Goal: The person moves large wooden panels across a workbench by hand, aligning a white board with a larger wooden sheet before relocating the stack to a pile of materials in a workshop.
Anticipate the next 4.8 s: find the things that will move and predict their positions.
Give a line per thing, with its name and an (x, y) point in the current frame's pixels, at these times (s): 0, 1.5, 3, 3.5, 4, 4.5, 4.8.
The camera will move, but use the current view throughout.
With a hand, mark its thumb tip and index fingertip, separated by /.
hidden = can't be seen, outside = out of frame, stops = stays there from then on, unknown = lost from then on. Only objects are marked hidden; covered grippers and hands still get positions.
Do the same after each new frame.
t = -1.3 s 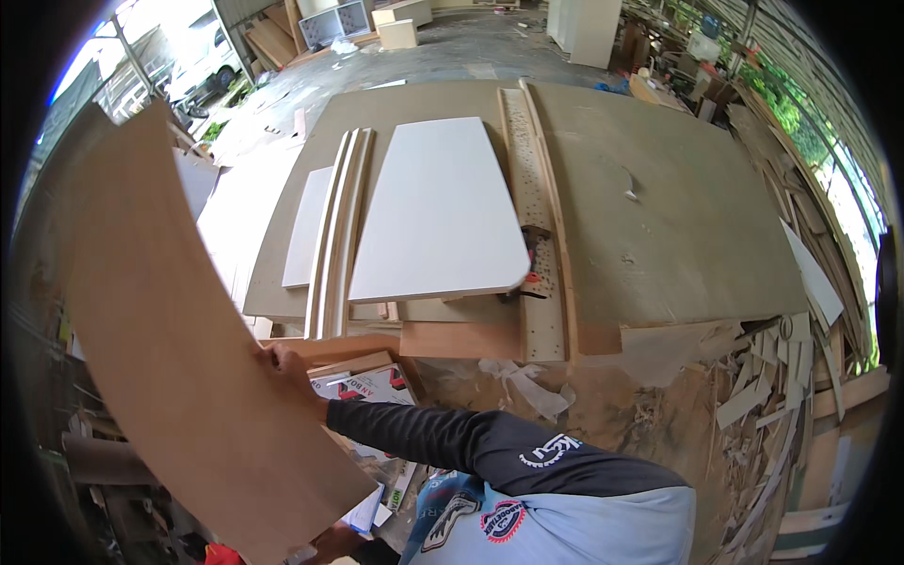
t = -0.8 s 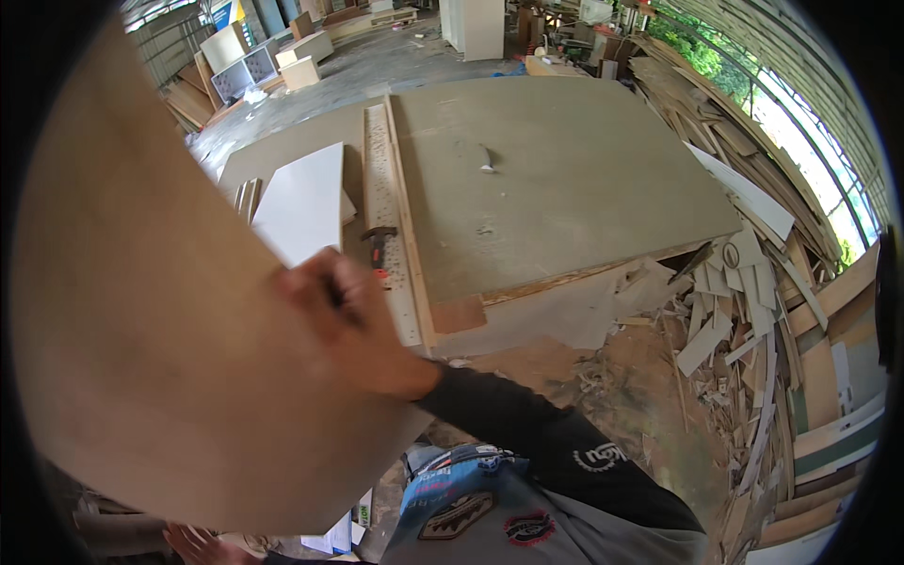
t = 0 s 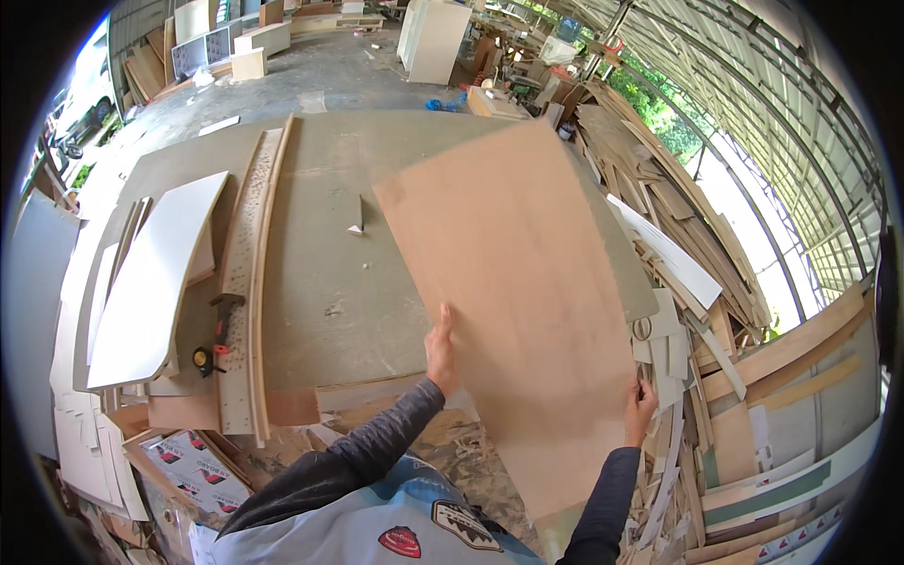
light brown plywood sheet: (525, 304) (478, 310) (476, 278) (474, 274) stops
left hand: (445, 305)/(462, 308) (412, 311)/(425, 317) unknown
right hand: (633, 379)/(633, 384) (556, 315)/(562, 316) (596, 335)/(610, 349) (595, 331)/(611, 343) stops

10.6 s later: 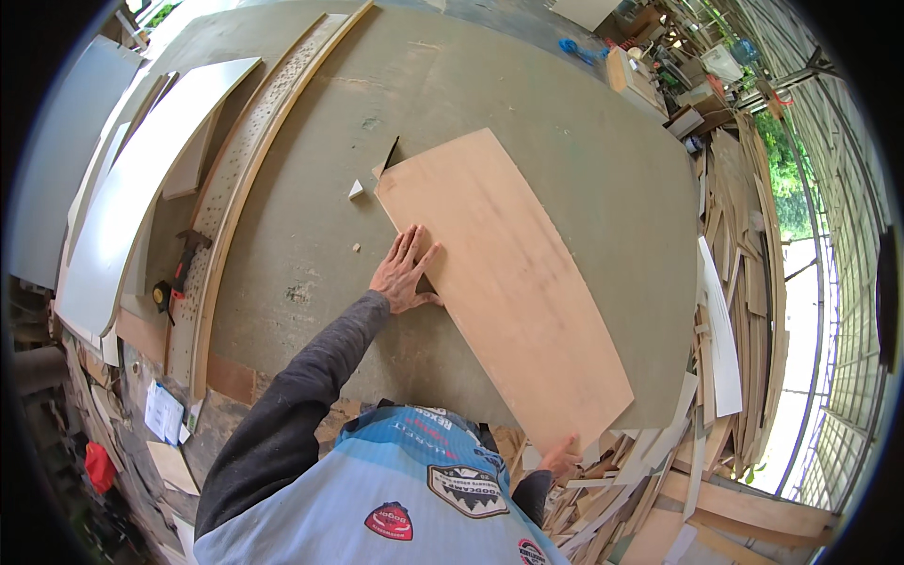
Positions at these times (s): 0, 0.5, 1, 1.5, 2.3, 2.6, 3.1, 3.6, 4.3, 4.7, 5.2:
light brown plywood sheet: (510, 278) (507, 281) (506, 282) (506, 283) (500, 288) (500, 290) (494, 294) (492, 297) (491, 305) (494, 303) (499, 299)
right hand: (574, 436)/(577, 455) (565, 441)/(571, 460) (563, 443)/(570, 463) (557, 448)/(565, 467) (544, 456)/(550, 479) (538, 460)/(548, 482) (529, 464)/(536, 487) (514, 470)/(517, 492) (518, 473)/(523, 492) (525, 473)/(532, 486) (540, 466)/(547, 482)

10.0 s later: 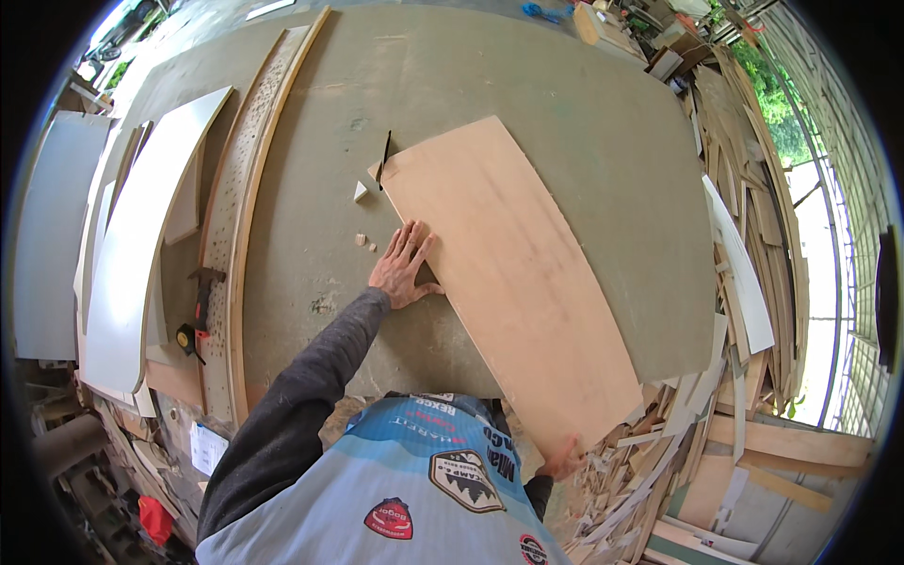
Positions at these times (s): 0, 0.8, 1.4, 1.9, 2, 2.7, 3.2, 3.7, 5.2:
light brown plywood sheet: (514, 270) (512, 272) (510, 273) (505, 278) (506, 278) (493, 281) (496, 287) (513, 279) (534, 199)
right hand: (576, 435)/(583, 450) (569, 443)/(576, 458) (560, 450)/(566, 462) (548, 455)/(559, 468) (541, 456)/(554, 469) (520, 467)/(531, 469) (522, 470)/(525, 479) (577, 445)/(580, 454) (665, 272)/(670, 292)

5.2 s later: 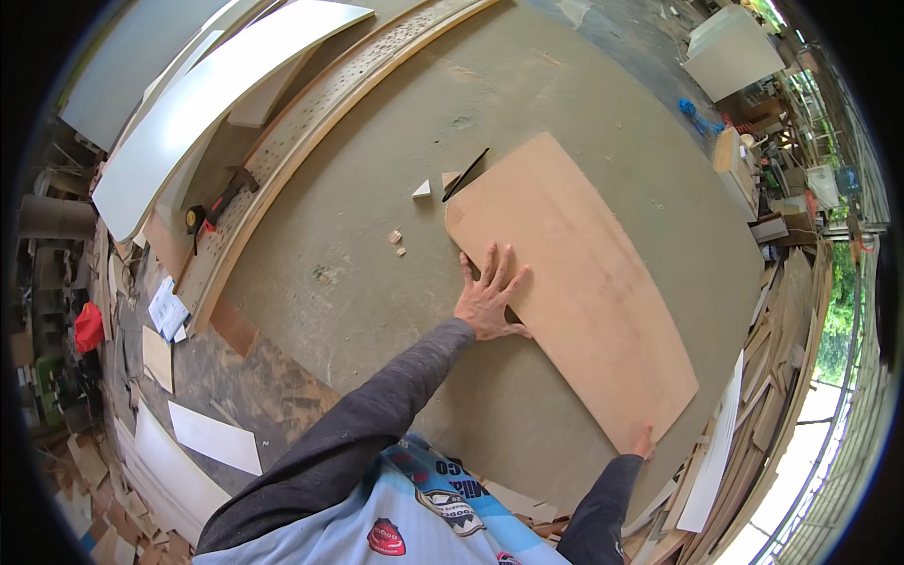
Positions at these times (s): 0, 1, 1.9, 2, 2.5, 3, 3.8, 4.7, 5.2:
right hand: (648, 421)/(641, 438) (658, 399)/(652, 417) (657, 406)/(658, 419) (657, 405)/(657, 416) (653, 407)/(655, 421) (650, 412)/(653, 429) (640, 423)/(645, 442) (622, 440)/(626, 466) (634, 428)/(641, 452)

